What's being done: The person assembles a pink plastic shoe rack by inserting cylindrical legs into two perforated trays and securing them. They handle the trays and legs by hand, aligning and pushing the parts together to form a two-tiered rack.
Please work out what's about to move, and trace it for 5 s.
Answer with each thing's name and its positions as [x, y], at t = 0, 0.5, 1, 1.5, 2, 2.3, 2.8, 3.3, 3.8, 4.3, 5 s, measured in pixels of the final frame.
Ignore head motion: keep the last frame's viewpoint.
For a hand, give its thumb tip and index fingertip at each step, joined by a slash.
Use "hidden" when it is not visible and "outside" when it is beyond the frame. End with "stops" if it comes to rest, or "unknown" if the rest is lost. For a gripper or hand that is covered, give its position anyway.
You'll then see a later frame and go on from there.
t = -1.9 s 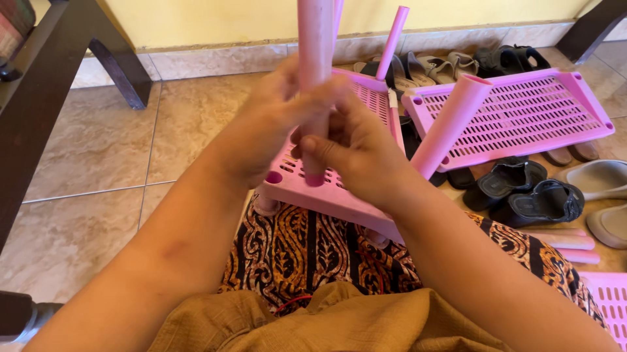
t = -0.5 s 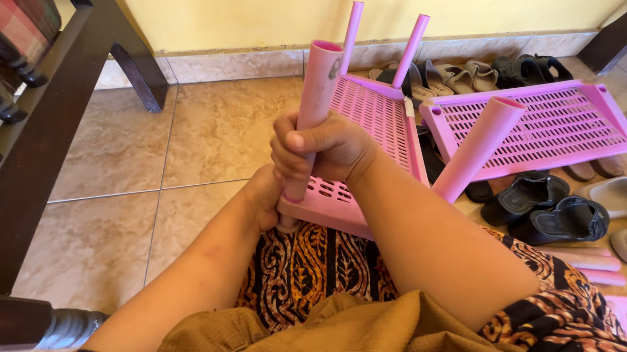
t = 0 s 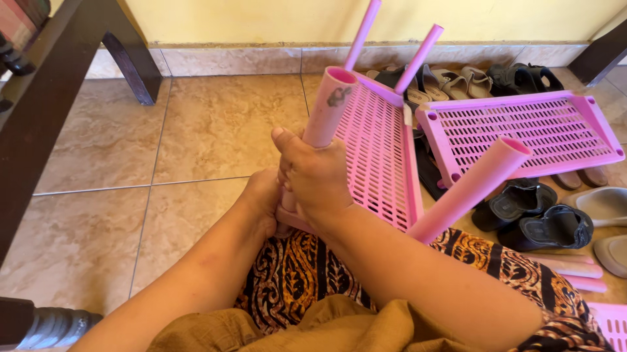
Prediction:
pink tube leg with dark smudge: [317, 135] [314, 130] [321, 131] [334, 130] [319, 114] [241, 27] outside outside [199, 67] stops
pink perforated tray with legs: [364, 152] [368, 147] [375, 146] [374, 155] [372, 146] [328, 114] [269, 99] [280, 114] [297, 140] stops
pink perforated tray with corner sockets: [519, 135] [519, 135] [519, 135] [519, 135] [519, 135] [519, 135] [519, 135] [519, 135] [519, 135] [533, 122] [597, 66]
left hand: [293, 166]/[306, 177] [301, 160]/[311, 168] [299, 160]/[305, 170] [297, 162]/[316, 172] [293, 156]/[309, 164] [214, 138]/[230, 121] [256, 128]/[248, 121] [210, 156]/[210, 144] [233, 171]/[236, 168] [366, 157]/[363, 154] [454, 109]/[454, 115]
right hand: [277, 130]/[291, 154] [277, 133]/[304, 147] [278, 126]/[296, 144] [536, 38]/[543, 33] [442, 124]/[434, 126] [387, 134]/[372, 133] [308, 141]/[296, 139] [365, 174]/[360, 171] [372, 188]/[371, 192] [468, 181]/[463, 182] [503, 109]/[495, 109]

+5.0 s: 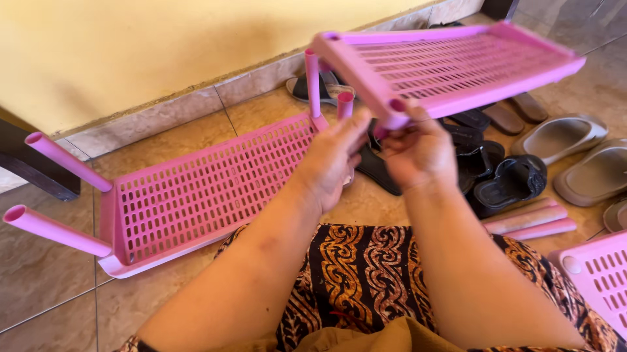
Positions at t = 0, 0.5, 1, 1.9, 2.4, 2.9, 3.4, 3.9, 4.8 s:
pink perforated tray with corner sockets: [451, 66] [336, 49] [200, 85] [99, 114] [125, 111] [133, 118] [136, 124] [138, 119] [135, 129]
left hand: [361, 118]/[369, 119] [179, 151]/[196, 129] [75, 237]/[160, 162] [154, 147]/[140, 128] [165, 141]/[155, 126] [163, 149]/[151, 132] [156, 165]/[151, 143] [152, 165]/[140, 135] [151, 160]/[144, 144]
right hand: [413, 100]/[408, 100] [403, 77]/[369, 78] [315, 111]/[312, 94] [369, 121]/[367, 110] [357, 107]/[363, 81] [367, 131]/[362, 106] [352, 70]/[347, 99] [346, 74]/[359, 109] [353, 113]/[334, 108]

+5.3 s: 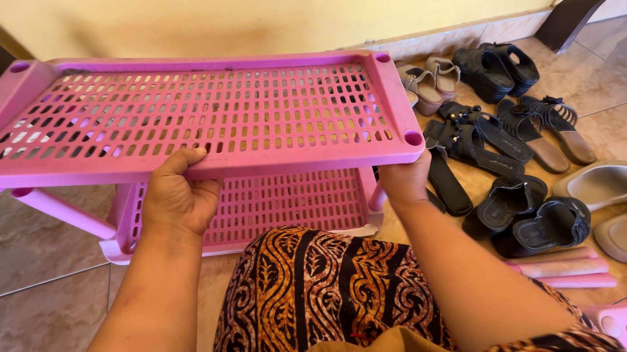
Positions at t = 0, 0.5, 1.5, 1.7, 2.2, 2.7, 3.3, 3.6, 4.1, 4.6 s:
pink perforated tray with corner sockets: [211, 112] [203, 109] [207, 102] [203, 104] [203, 114] [209, 117] [219, 121] [217, 122] [217, 103] [242, 119]
left hand: [196, 151]/[189, 133] [195, 148]/[187, 127] [199, 148]/[188, 121] [198, 148]/[190, 122] [198, 156]/[187, 135] [203, 154]/[199, 135] [214, 154]/[224, 152] [136, 180]/[141, 171] [105, 211]/[91, 200] [151, 283]/[156, 255]
right hand: [378, 142]/[384, 133] [416, 128]/[391, 116] [385, 60]/[367, 69] [398, 47]/[374, 60] [377, 51]/[370, 65] [430, 146]/[416, 144] [243, 152]/[226, 163] [211, 157]/[208, 159] [251, 129]/[250, 135] [291, 121]/[293, 118]

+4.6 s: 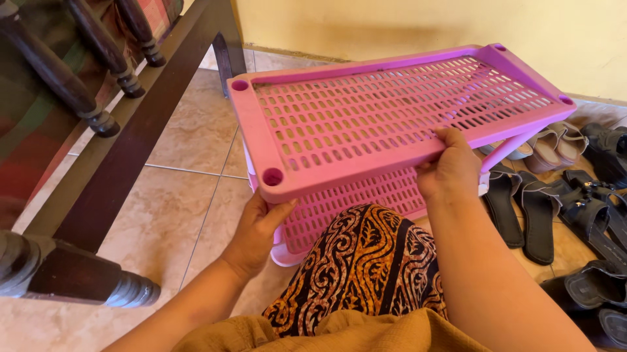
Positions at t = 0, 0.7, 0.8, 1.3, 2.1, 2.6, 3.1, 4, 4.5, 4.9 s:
pink perforated tray with corner sockets: [397, 110] [404, 121] [403, 120] [403, 118] [413, 114] stops
left hand: [287, 201]/[294, 183] [267, 194]/[286, 182] [268, 196]/[286, 184] [268, 201]/[287, 190] [227, 94]/[262, 98] [251, 86]/[265, 99] [247, 82]/[262, 96] [247, 79]/[262, 89] [247, 80]/[263, 92] [248, 80]/[263, 94]
right hand: [440, 128]/[442, 126] [302, 178]/[297, 176] [305, 181]/[300, 176] [299, 186]/[292, 189] [318, 190]/[303, 174] [315, 188]/[304, 175] [311, 180]/[296, 180] [266, 209]/[272, 203] [279, 211]/[273, 203] [279, 217]/[277, 209]

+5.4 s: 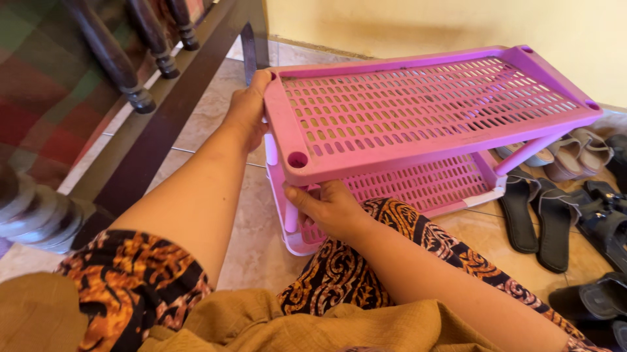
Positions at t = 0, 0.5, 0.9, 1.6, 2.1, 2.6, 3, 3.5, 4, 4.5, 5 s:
pink tube leg with dark smudge: hidden hidden hidden hidden hidden hidden [377, 74] [438, 145] [445, 139] [467, 161] [454, 163]
pink perforated tray with legs: [387, 184] [387, 184] [387, 184] [387, 184] [387, 184] [377, 164] [409, 169] [456, 190] [456, 191] [462, 202] [475, 198]
pink perforated tray with corner sockets: [426, 103] [430, 107] [422, 103] [427, 102] [425, 112] [407, 68] [511, 19] [607, 62] outside outside [626, 74]
left hand: [270, 71]/[283, 84] [278, 74]/[257, 81] [351, 131]/[318, 86] [342, 134]/[324, 103] [297, 116]/[306, 123] [305, 58]/[317, 58] [401, 4]/outside [493, 1]/[490, 60] [519, 1]/[490, 76] [556, 28]/[528, 86] [523, 30]/[503, 90]
right hand: [291, 194]/[289, 185] [293, 193]/[292, 190] [300, 189]/[291, 178] [303, 178]/[291, 178] [294, 199]/[294, 186] [314, 152]/[313, 136] [618, 70]/[572, 61] outside outside outside outside

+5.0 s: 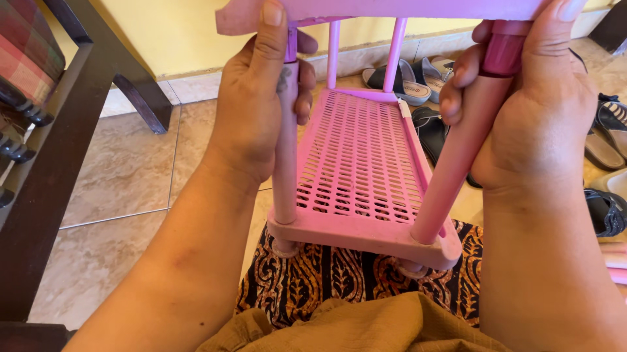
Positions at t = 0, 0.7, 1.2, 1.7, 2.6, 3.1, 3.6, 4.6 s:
pink tube leg with dark smudge: [286, 143] [223, 83] [198, 114] [179, 137] [172, 133] hidden hidden hidden
pink perforated tray with legs: [361, 156] [320, 154] [314, 131] [288, 146] [300, 177] stops
pink perforated tray with corner sockets: [382, 8] outside outside [277, 43] [278, 86] [282, 95] stops
left hand: outside/[306, 56] outside/[239, 5] outside/[211, 17] [174, 70]/[173, 75] [286, 112]/[300, 111] [275, 121]/[281, 116] [271, 122]/[278, 122] [371, 145]/[381, 130]
right hand: [571, 31]/[490, 58] [437, 63]/[394, 33] [252, 108]/[258, 84] [313, 111]/[305, 100] [313, 123]/[316, 105] [435, 154]/[446, 137] [438, 160]/[434, 139] [475, 127]/[461, 108]

